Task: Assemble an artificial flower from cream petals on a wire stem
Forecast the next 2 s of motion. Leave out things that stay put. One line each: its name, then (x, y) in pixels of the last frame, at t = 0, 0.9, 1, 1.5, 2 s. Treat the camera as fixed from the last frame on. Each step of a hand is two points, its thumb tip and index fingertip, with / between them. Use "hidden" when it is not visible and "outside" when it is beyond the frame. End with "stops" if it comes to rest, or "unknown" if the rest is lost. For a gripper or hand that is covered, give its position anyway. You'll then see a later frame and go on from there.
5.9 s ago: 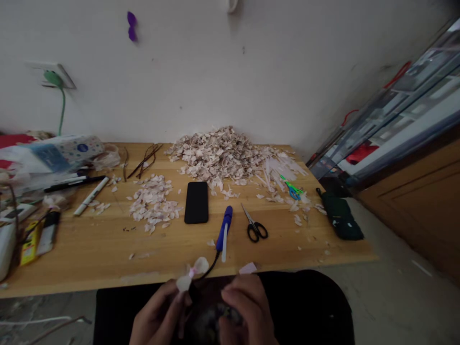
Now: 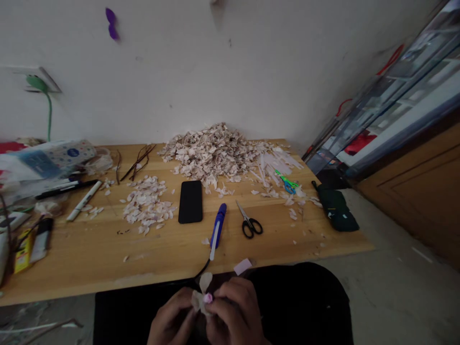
cream-petal flower with pink center on wire stem: (206, 298) (163, 250) (164, 248) (167, 253) (177, 256)
blue hot glue gun: (218, 224) (218, 225) (217, 224) (200, 293) (198, 294)
left hand: (198, 305)/(204, 308) (167, 268)/(169, 263) (167, 267)/(169, 261) (168, 272)/(172, 271) (177, 275)/(181, 276)
right hand: (215, 303)/(207, 305) (207, 227)/(216, 219) (207, 224)/(213, 220) (206, 296)/(202, 286) (200, 304)/(198, 296)

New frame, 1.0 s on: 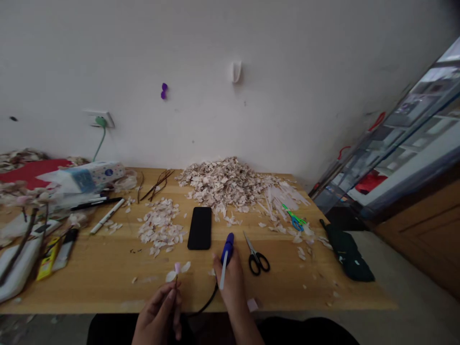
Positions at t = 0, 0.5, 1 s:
cream-petal flower with pink center on wire stem: (178, 269) (179, 276) (189, 280)
blue hot glue gun: (227, 252) (213, 317) (209, 320)
left hand: (180, 289)/(180, 285) (180, 295)/(181, 296) (189, 300)/(189, 304)
right hand: (217, 251)/(222, 248) (215, 326)/(210, 316) (208, 336)/(205, 328)

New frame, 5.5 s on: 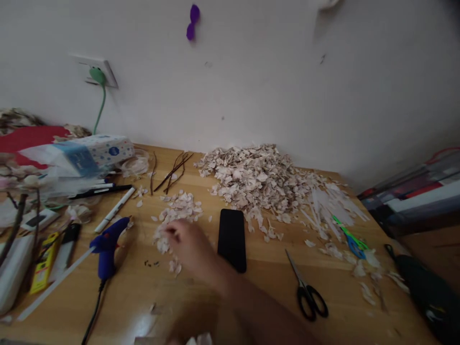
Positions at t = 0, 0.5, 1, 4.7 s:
right hand: (162, 237)/(160, 236) (178, 229)/(179, 221) (197, 216)/(195, 209) (199, 213)/(201, 214)

